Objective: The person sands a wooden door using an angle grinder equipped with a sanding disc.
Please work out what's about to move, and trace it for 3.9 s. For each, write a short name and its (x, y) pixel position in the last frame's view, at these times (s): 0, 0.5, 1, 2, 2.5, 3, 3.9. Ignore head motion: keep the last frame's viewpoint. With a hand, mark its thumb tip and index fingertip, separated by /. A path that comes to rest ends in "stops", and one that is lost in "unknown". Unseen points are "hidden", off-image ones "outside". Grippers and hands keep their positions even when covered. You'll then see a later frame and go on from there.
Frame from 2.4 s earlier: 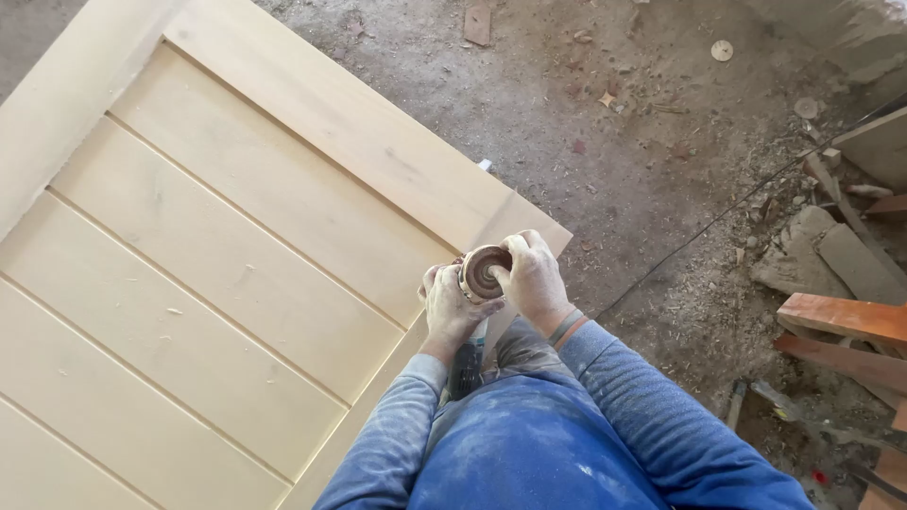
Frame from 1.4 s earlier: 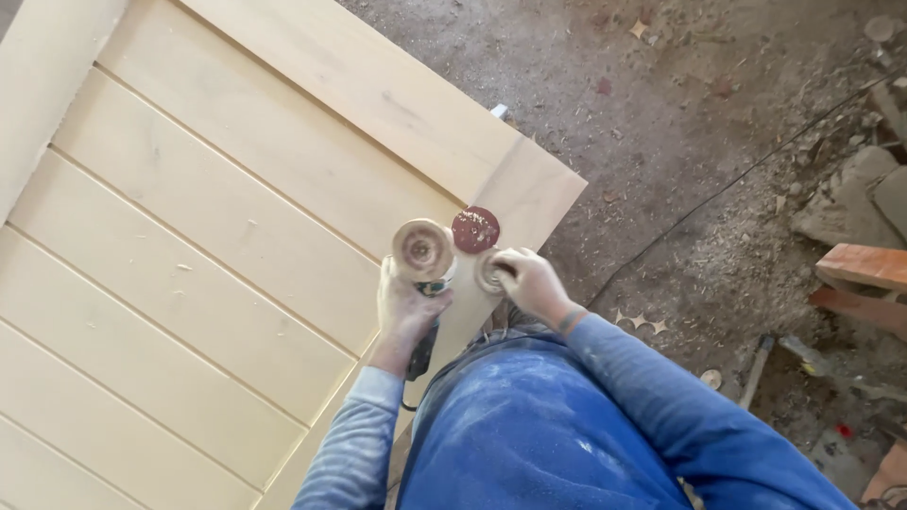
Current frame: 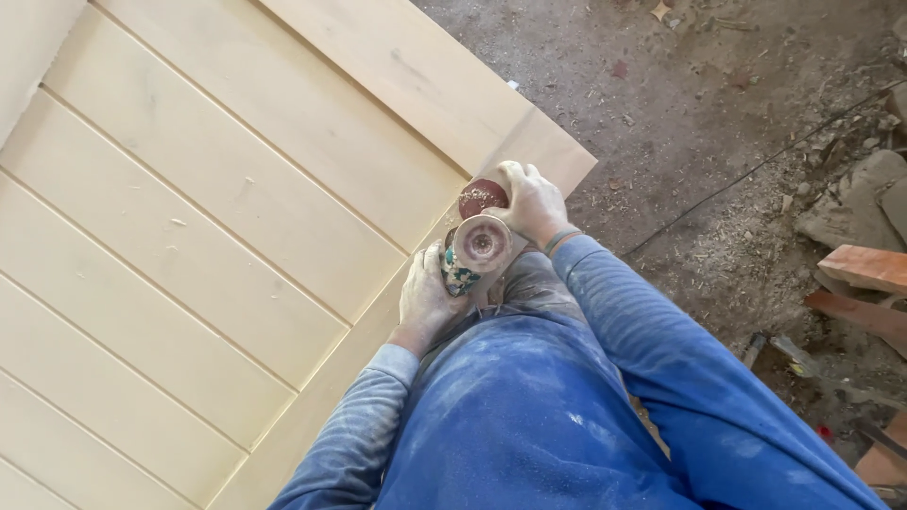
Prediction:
angle grinder: (462, 272) (451, 275) (447, 292) stops
dark red sanding disc: (483, 198) (511, 207) (483, 233) (446, 240) (456, 245) (456, 244) (445, 251)
left hand: (475, 294)/(439, 242) (466, 296)/(438, 261) (443, 264)/(419, 239) (458, 247)/(445, 215) (462, 247)/(449, 219) (457, 247)/(451, 223) (453, 258)/(450, 244)
right hand: (486, 214)/(502, 166) (511, 214)/(536, 191) (515, 226)/(514, 216) (463, 242)/(473, 238) (474, 244)/(491, 225) (467, 239)/(480, 225) (478, 256)/(479, 243)

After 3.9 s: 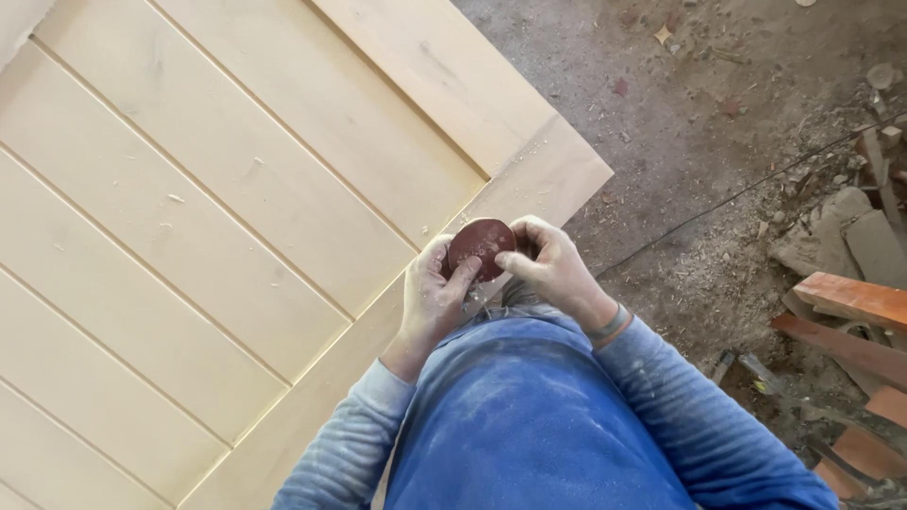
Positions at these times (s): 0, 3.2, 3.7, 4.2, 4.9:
angle grinder: (472, 293) hidden hidden (474, 231) (489, 287)

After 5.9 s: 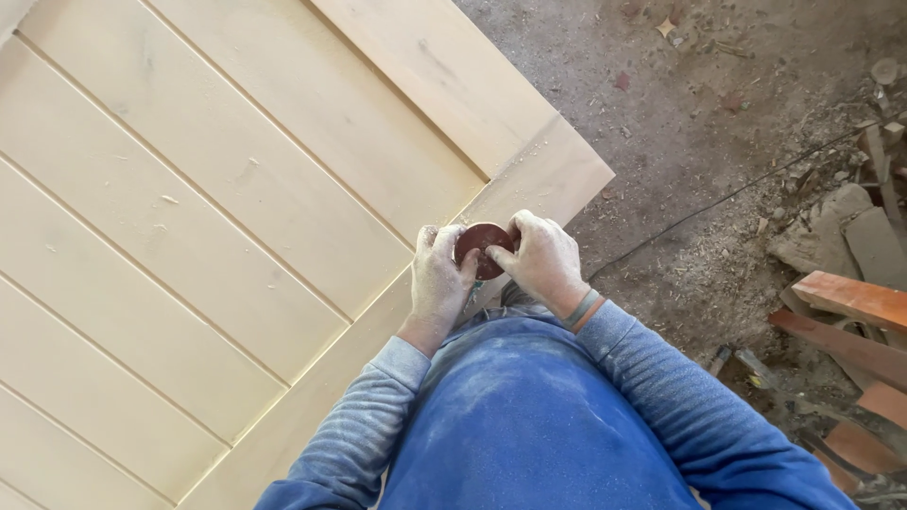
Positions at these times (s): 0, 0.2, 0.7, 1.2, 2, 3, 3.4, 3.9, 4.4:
angle grinder: (476, 288) (479, 288) (478, 288) (476, 290) (473, 289) (466, 294) (470, 297) stops
left hand: (476, 251)/(463, 230) (476, 251)/(461, 226) (477, 255)/(470, 222) (480, 253)/(469, 219) (480, 247)/(466, 209) (484, 250)/(490, 225) (481, 249)/(485, 219) (478, 248)/(490, 234) (474, 247)/(464, 230)
right hand: (491, 251)/(512, 241) (490, 250)/(511, 239) (489, 248)/(502, 233) (491, 249)/(506, 231) (492, 245)/(500, 218) (491, 258)/(496, 243) (493, 254)/(500, 237) (494, 253)/(495, 238) (493, 252)/(502, 249)

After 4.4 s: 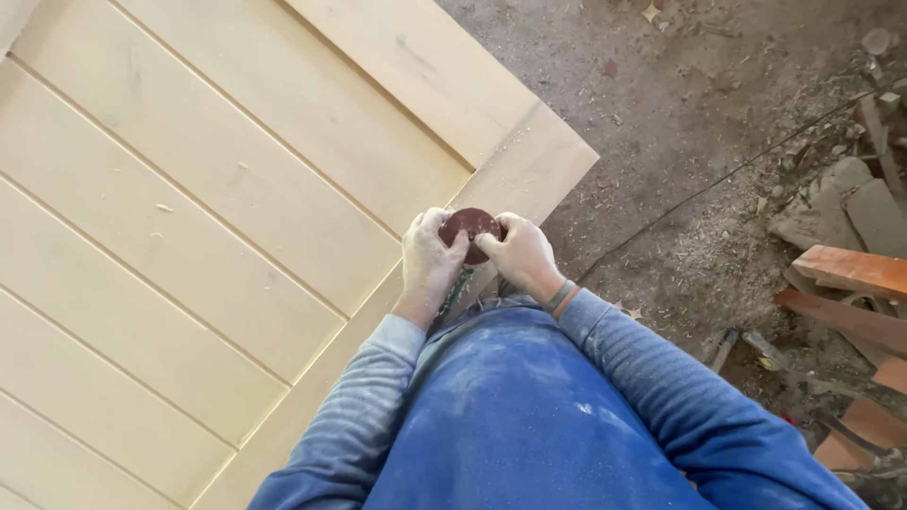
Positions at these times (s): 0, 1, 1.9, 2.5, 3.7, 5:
angle grinder: (458, 286) (444, 296) (461, 282) (438, 295) (457, 284) (462, 279)
metal lock nut: hidden (519, 209) (512, 184) stops
left hand: (461, 232)/(451, 216) (460, 241)/(456, 215) (460, 239)/(444, 230) (469, 242)/(467, 226) (463, 244)/(456, 220) (459, 237)/(452, 210)
right hand: (480, 236)/(491, 234) (494, 216)/(500, 211) (476, 239)/(479, 222) (473, 239)/(468, 220) (473, 243)/(471, 226) (480, 238)/(480, 225)

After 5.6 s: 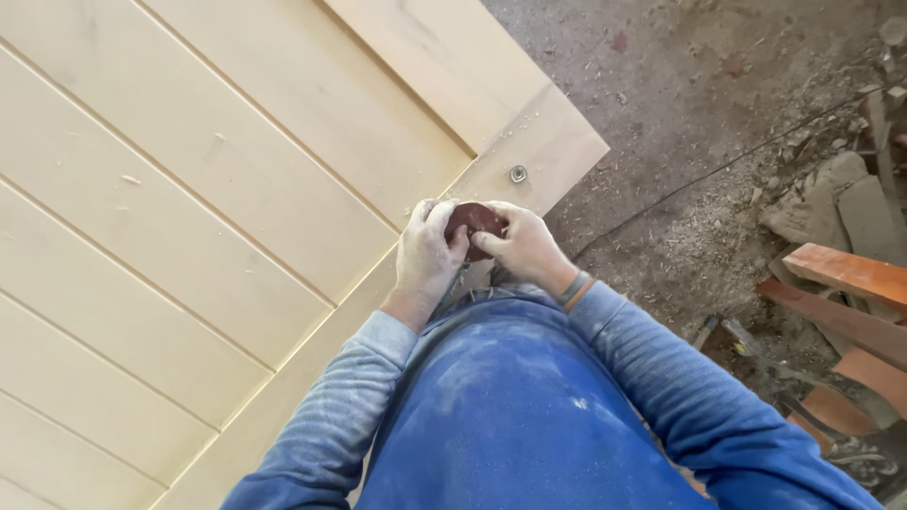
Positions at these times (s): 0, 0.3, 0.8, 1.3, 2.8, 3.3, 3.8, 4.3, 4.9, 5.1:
angle grinder: (461, 276) (460, 277) (458, 277) (447, 286) (460, 240) stops
dark red sanding disc: (475, 229) (470, 235) (469, 232) (463, 234) (494, 235) (492, 236) (499, 230) (489, 233) stops
metal lock nut: (519, 174) (515, 176) (483, 234) (462, 241) hidden (491, 242) stops
left hand: (463, 229)/(457, 204) (462, 230)/(453, 203) (461, 230)/(454, 202) (458, 231)/(455, 203) (483, 267)/(456, 224) (480, 267)/(450, 218) stops
right hand: (482, 232)/(479, 209) (517, 185)/(524, 159) (485, 232)/(490, 209) (475, 253)/(469, 243) (490, 246)/(490, 255) (501, 251)/(515, 253) (499, 234)/(492, 250) (500, 249)/(507, 248) (492, 225)/(486, 243) (506, 235)/(514, 246)

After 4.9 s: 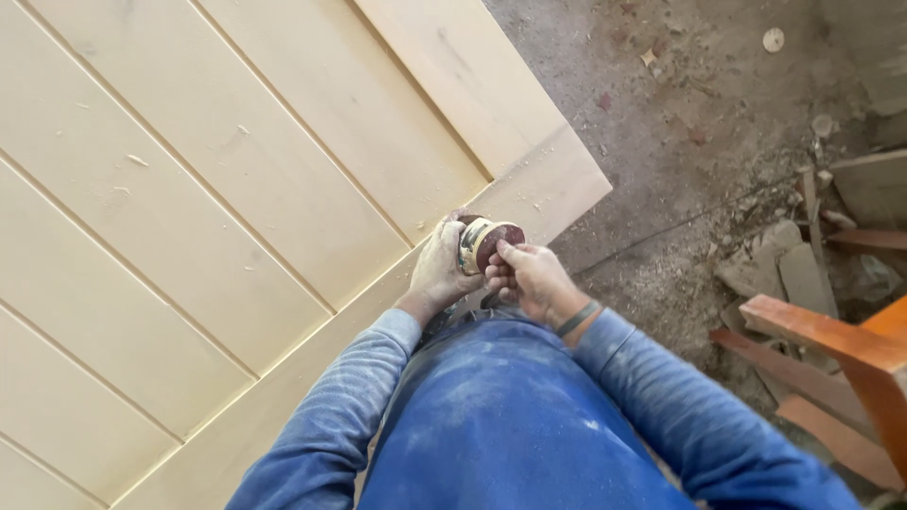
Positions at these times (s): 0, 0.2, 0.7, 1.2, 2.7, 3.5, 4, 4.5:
dark red sanding disc: (502, 248) (504, 254) (505, 258) (506, 266) (510, 259) (504, 259) (496, 247) hidden
right hand: (504, 244)/(497, 260) (518, 254)/(523, 266) (518, 267)/(514, 268) (520, 254)/(512, 270) (507, 262)/(507, 257) (511, 254)/(515, 240) (510, 212)/(504, 208) (478, 234)/(485, 234)

